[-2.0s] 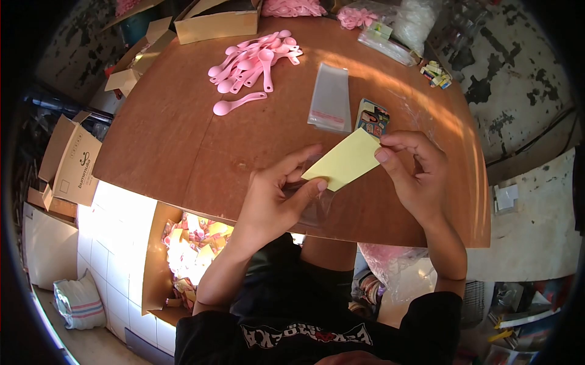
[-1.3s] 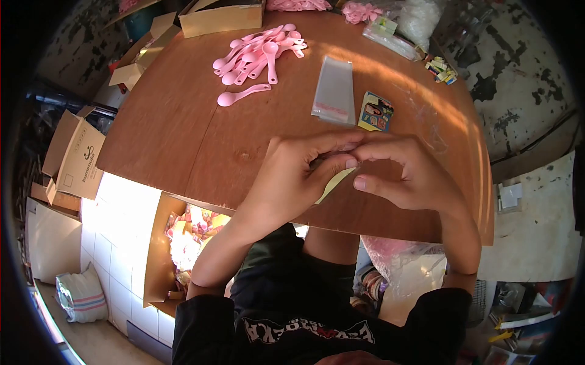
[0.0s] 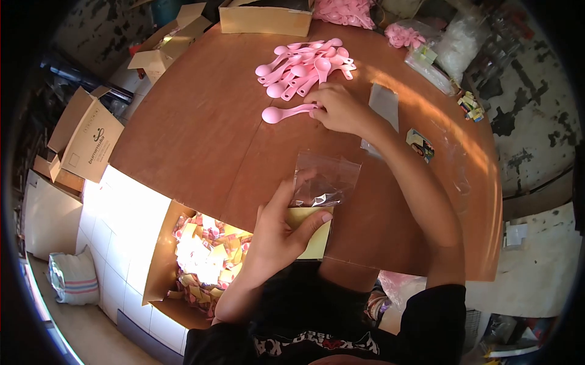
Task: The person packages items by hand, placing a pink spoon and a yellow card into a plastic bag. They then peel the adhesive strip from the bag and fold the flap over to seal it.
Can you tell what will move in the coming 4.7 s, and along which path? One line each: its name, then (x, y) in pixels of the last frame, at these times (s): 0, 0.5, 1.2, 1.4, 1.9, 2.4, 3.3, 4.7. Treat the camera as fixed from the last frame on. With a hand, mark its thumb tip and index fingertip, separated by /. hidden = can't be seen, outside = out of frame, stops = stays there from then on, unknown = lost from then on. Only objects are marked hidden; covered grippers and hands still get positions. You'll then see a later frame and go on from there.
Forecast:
yellow card: (311, 233) (317, 235) (349, 243) (356, 247) (363, 242) (377, 242) (397, 280) (408, 244)
clear plastic bag: (318, 201) (328, 200) (365, 211) (378, 218) (377, 217) (395, 225) (412, 250) (423, 223)
pink plastic spoon: (289, 112) (410, 144) (443, 203) (451, 190) (427, 206) (422, 219) (412, 254) (411, 233)
left hand: (327, 214)/(312, 173) (335, 216)/(320, 172) (365, 230)/(368, 184) (373, 238)/(380, 191) (383, 235)/(382, 183) (401, 246)/(398, 181) (406, 211)/(414, 199) (404, 217)/(409, 195)
right hand: (311, 108)/(308, 99) (432, 128)/(425, 120) (464, 172)/(451, 163) (478, 164)/(464, 152) (442, 182)/(438, 170) (430, 202)/(424, 189) (438, 214)/(440, 201) (460, 214)/(454, 187)

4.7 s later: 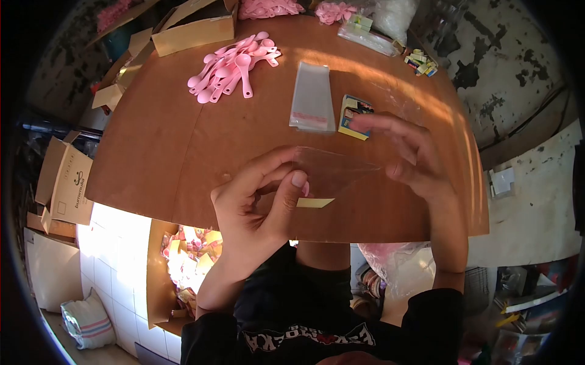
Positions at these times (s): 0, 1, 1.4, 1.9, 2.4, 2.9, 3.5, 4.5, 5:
clear plastic bag: (324, 177) (310, 174) (315, 174) (311, 192) (309, 195) (306, 191) hidden hidden hidden
pink plastic spoon: (305, 189) (294, 166) (303, 172) (298, 175) (296, 178) (294, 173) hidden hidden hidden
left hand: (298, 174)/(297, 151) (306, 167)/(307, 159) (298, 161)/(303, 151) (281, 162)/(292, 150) (278, 170)/(288, 166) (299, 181)/(294, 164) (199, 261)/(187, 247) (291, 98)/(301, 90) (287, 115)/(310, 89)
right hand: (376, 157)/(363, 131) (338, 161)/(330, 141) (336, 159)/(331, 151) (341, 164)/(332, 160) (340, 173)/(331, 171) (327, 183)/(328, 172) (324, 148)/(322, 139) (311, 137)/(320, 111) (310, 134)/(318, 107)

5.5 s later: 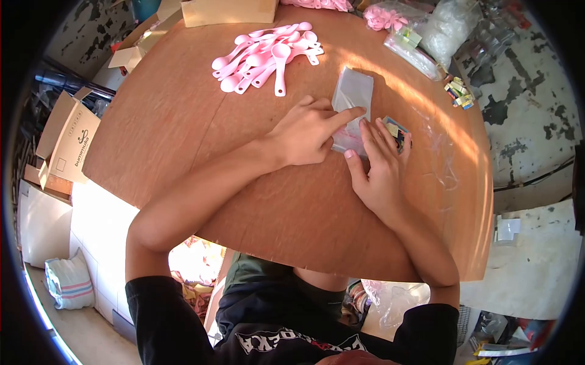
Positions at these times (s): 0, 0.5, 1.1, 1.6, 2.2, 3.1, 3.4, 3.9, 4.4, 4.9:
yellow card: hidden hidden (391, 146) (397, 146) (419, 156) (396, 195) (368, 219) (367, 216) (407, 156) (387, 176)
clear plastic bag: (351, 111) (351, 110) (350, 108) (333, 70) (336, 177) (338, 185) (343, 180) (352, 178) (327, 194) (319, 196)
left hand: (324, 134)/(361, 111) (330, 124)/(361, 101) (341, 108)/(345, 97) (336, 60)/(337, 38) (357, 183)/(362, 152) (354, 190)/(365, 161) (359, 177)/(364, 162) (371, 185)/(381, 159) (359, 184)/(367, 167) (360, 186)/(368, 171)
right hand: (351, 153)/(365, 125) (348, 164)/(350, 136) (396, 153)/(397, 139) (401, 163)/(402, 160) (437, 165)/(436, 161) (424, 178)/(419, 179) (396, 192)/(388, 193) (400, 197)/(389, 196) (435, 172)/(428, 164) (417, 174)/(417, 166)

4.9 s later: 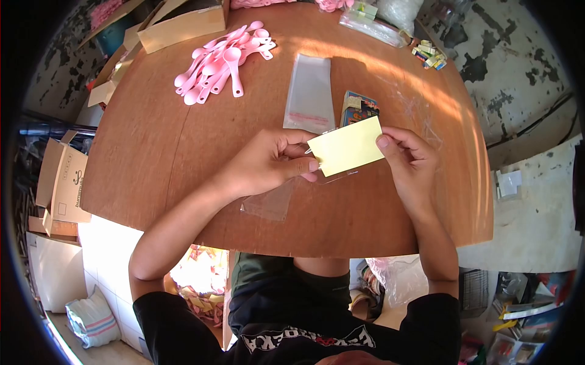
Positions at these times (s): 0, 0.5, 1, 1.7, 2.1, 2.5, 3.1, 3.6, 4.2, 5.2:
yellow card: (347, 147) (318, 167) (328, 166) (305, 180) (297, 198) (273, 261) (234, 250) (237, 236) (229, 249) (262, 251)
clear plastic bag: (292, 182) (293, 192) (294, 192) (296, 185) (306, 189) (291, 232) (220, 217) (227, 204) (213, 216) (269, 223)
pink plastic spoon: (234, 71) (234, 71) (234, 71) (234, 71) (234, 71) (234, 71) (233, 67) (290, 114) (291, 319) (314, 217)
left hand: (319, 162)/(328, 147) (322, 167)/(328, 151) (328, 173)/(337, 155) (329, 176)/(327, 169) (335, 180)/(347, 153) (304, 229)/(321, 181) (243, 225)/(219, 184) (245, 210)/(221, 171) (239, 224)/(205, 182) (284, 232)/(282, 179)
right hand: (379, 138)/(378, 130) (347, 170)/(344, 162) (364, 158)/(363, 150) (347, 177)/(338, 162) (344, 181)/(334, 163) (345, 236)/(320, 209) (227, 92)/(221, 86) (275, 134)/(262, 117) (302, 332)/(294, 330) (315, 228)/(308, 206)

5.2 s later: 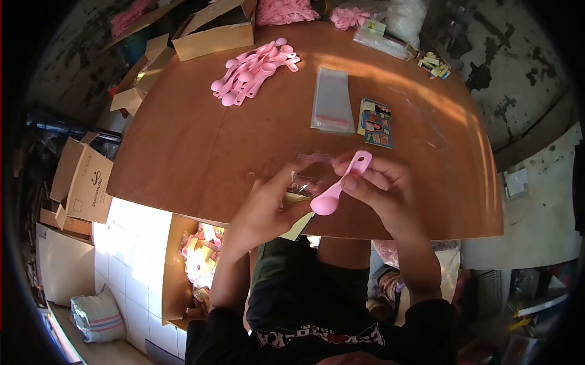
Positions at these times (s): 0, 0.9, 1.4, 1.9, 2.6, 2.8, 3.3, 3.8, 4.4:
yellow card: (296, 217) (308, 193) (313, 182) (315, 201) (329, 199) (314, 191) (358, 201) (351, 178) (342, 154)
clear plastic bag: (303, 192) (321, 169) (317, 153) (328, 169) (335, 171) (314, 161) (360, 180) (374, 146) (357, 137)
pink plastic spoon: (341, 183) (353, 117) (329, 132) (345, 149) (362, 166) (335, 161) (381, 174) (375, 153) (358, 147)
thin clear peel-off strip: hidden hidden hidden hidden (389, 126) (417, 97) hidden hidden hidden
left hand: (315, 202)/(316, 154) (329, 187)/(324, 127) (307, 140)/(314, 124) (321, 145)/(325, 124) (316, 160)/(316, 133) (292, 150)/(292, 131) (348, 176)/(352, 168) outside (211, 304)/(187, 269)
right hand: (344, 182)/(338, 168) (361, 107)/(368, 87) (331, 113)/(330, 103) (344, 123)/(348, 111) (410, 101)/(407, 101) (437, 83)/(427, 82) (370, 170)/(366, 162) (395, 128)/(391, 124) (375, 111)/(371, 111)

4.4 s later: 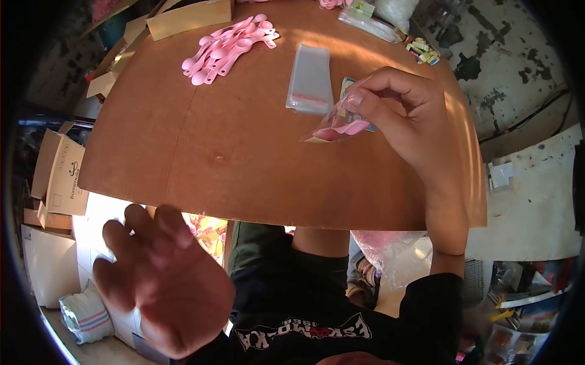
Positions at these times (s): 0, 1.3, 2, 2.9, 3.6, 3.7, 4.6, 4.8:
yellow card: (320, 139) (300, 178) (296, 181) (290, 176) (237, 245) (209, 269) hidden hidden
clear plastic bag: (338, 119) (301, 160) (298, 166) (292, 162) (239, 233) (213, 265) hidden hidden
pink plastic spoon: (340, 130) (316, 150) (311, 151) (308, 147) (254, 230) (225, 263) hidden hidden
left hand: (163, 334)/(133, 294) (278, 129)/(281, 121) (277, 139)/(280, 130) (277, 132)/(277, 117) (229, 235)/(226, 220) (208, 264)/(206, 252) (302, 115)/(305, 102) (307, 115)/(307, 104)
right hand: (361, 89)/(356, 88) (330, 133)/(321, 128) (326, 142)/(317, 137) (314, 158)/(316, 136) (351, 122)/(350, 101) (361, 111)/(357, 95) (320, 86)/(316, 88) (325, 72)/(323, 75)

